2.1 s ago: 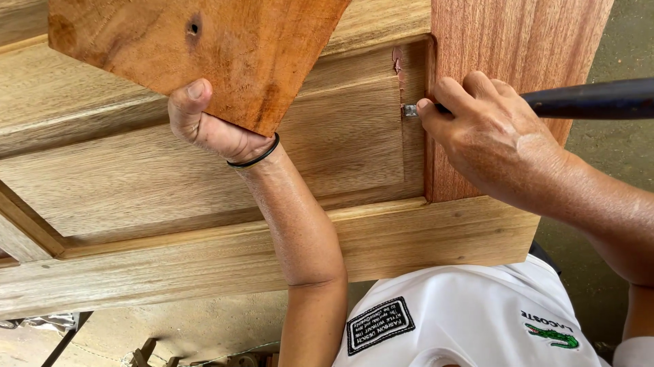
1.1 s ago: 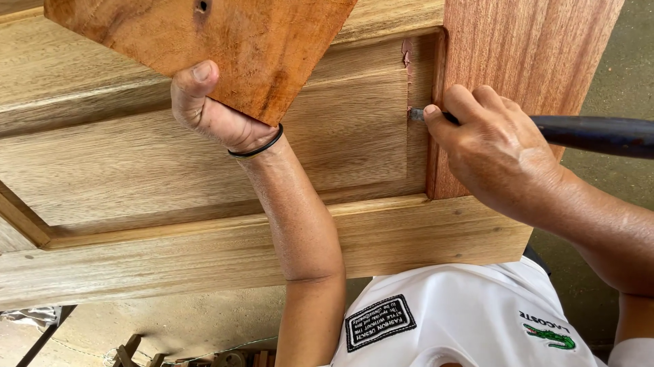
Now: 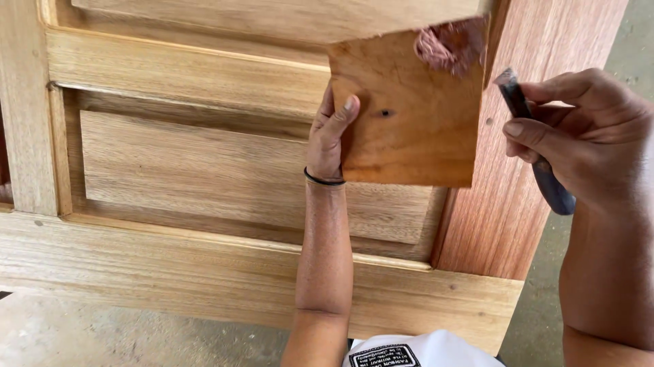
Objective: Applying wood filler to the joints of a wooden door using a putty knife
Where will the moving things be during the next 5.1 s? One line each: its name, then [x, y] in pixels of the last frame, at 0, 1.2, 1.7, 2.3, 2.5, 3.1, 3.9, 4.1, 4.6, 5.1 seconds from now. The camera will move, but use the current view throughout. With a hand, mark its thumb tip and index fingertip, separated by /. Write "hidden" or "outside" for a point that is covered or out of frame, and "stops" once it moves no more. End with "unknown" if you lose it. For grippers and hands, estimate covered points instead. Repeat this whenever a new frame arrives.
wooden board with pink filler: [409, 107] [393, 112] [393, 88] [397, 90] [402, 88] [347, 75] stops
narrow putty knife with black handle: [535, 148] [540, 132] [524, 168] [517, 161] [549, 172] [547, 223] [537, 213] [535, 226] [541, 232] [535, 217]
left hand: [355, 102]/[352, 76] [343, 107]/[351, 80] [352, 99]/[339, 71] [363, 109]/[354, 83] [369, 110]/[360, 87] [307, 78]/[306, 61] [306, 80]/[310, 65] [307, 79]/[311, 64] [308, 77]/[313, 57] [308, 78]/[315, 58]
right hand: [508, 127]/[530, 100] [510, 131]/[507, 112] [501, 106]/[505, 76] [471, 91]/[471, 73] [480, 107]/[463, 88] [472, 210]/[457, 190] [472, 212]/[453, 186] [463, 214]/[451, 189] [469, 220]/[451, 194] [465, 211]/[447, 190]

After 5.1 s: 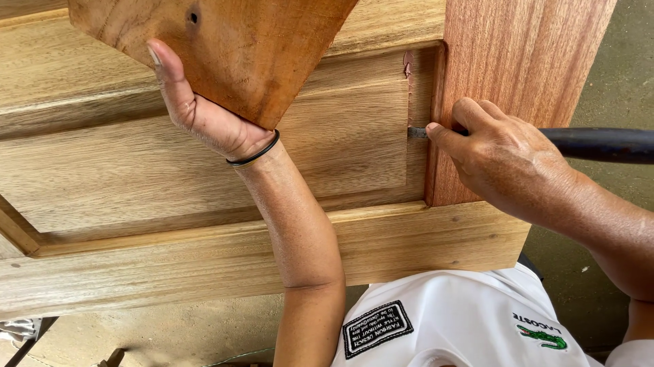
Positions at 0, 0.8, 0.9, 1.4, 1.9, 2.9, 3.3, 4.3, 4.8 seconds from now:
wooden board with pink filler: [221, 20] [217, 20] [218, 21] [219, 18] [321, 14] [339, 35] [324, 28] [313, 9] [320, 13]
narrow putty knife with black handle: [554, 142] [554, 158] [553, 158] [579, 170] outside outside outside hidden hidden
left hand: [156, 50]/[153, 7] [150, 45]/[150, 7] [153, 47]/[152, 4] [154, 47]/[149, 10] [239, 34]/outside [254, 44]/outside [257, 46]/outside [273, 53]/outside [283, 45]/outside
right hand: [457, 149]/[431, 126] [460, 156]/[433, 122] [459, 156]/[433, 122] [463, 152]/[447, 140] outside outside outside unknown

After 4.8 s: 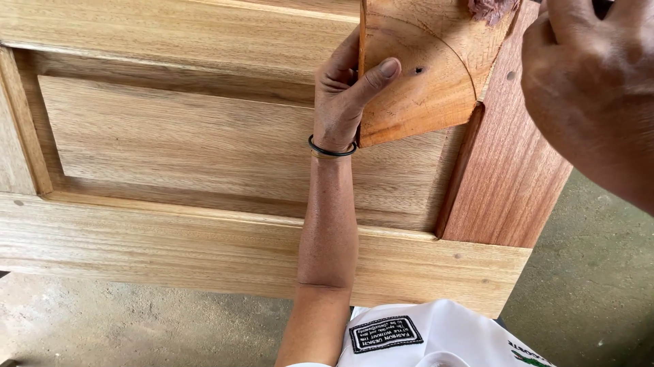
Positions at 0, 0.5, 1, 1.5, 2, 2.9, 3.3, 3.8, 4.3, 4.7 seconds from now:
wooden board with pink filler: [429, 51] [379, 54] [365, 41] [364, 46] [354, 50] [373, 50] [419, 58] [426, 54] [427, 57] [375, 48]
narrow putty knife with black handle: hidden [535, 110] [559, 186] [552, 188] [548, 219] [549, 228] [550, 173] [513, 42] [560, 181] [502, 164]
left hand: [395, 64]/[387, 21] [323, 45]/[310, 20] [317, 43]/[322, 19] [317, 45]/[323, 23] [313, 47]/[307, 40] [330, 48]/[321, 30] [369, 59]/[357, 22] [384, 67]/[377, 45] [395, 75]/[389, 44] [330, 50]/[313, 23]

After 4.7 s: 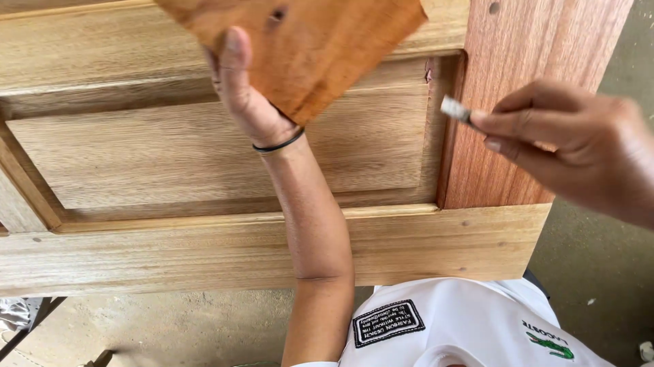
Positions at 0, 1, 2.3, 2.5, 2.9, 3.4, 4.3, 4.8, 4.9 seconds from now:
narrow putty knife with black handle: [480, 124] [554, 180] [557, 182] [556, 177] [553, 171] [562, 174] [557, 176] [549, 175] [546, 175]
left hand: [243, 37]/[218, 9] [242, 41]/[240, 11] [242, 38]/[232, 9] [240, 40]/[233, 22] [237, 39]/[226, 17] [235, 40]/[226, 15] [238, 41]/[228, 27] [238, 40]/[223, 15] [238, 39]/[223, 13]
right hand: [490, 149]/[474, 127] [471, 172]/[458, 158] [470, 169]/[466, 166] [472, 169]/[457, 151] [470, 165]/[458, 153] [471, 161]/[469, 164] [466, 162]/[464, 159] [460, 163]/[457, 158] [456, 165]/[458, 164]

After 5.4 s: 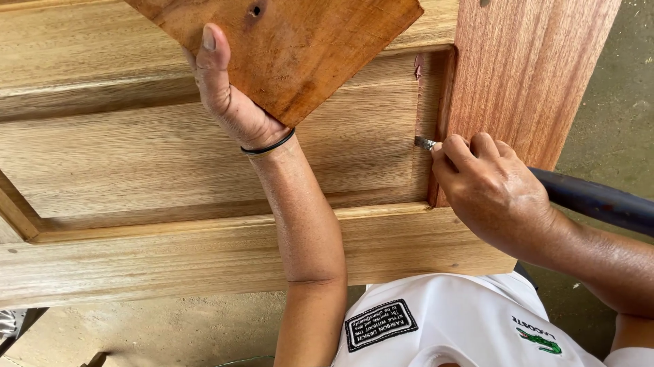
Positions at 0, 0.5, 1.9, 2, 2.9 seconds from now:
narrow putty knife with black handle: [545, 183] [542, 192] [557, 143] [555, 142] [566, 146]
left hand: [213, 33]/outside [211, 32]/outside [219, 33]/[205, 6] [218, 32]/[204, 6] [217, 34]/[197, 5]
right hand: [459, 169]/[449, 156] [450, 173]/[453, 169] [467, 146]/[458, 137] [466, 144]/[459, 139] [470, 140]/[464, 139]

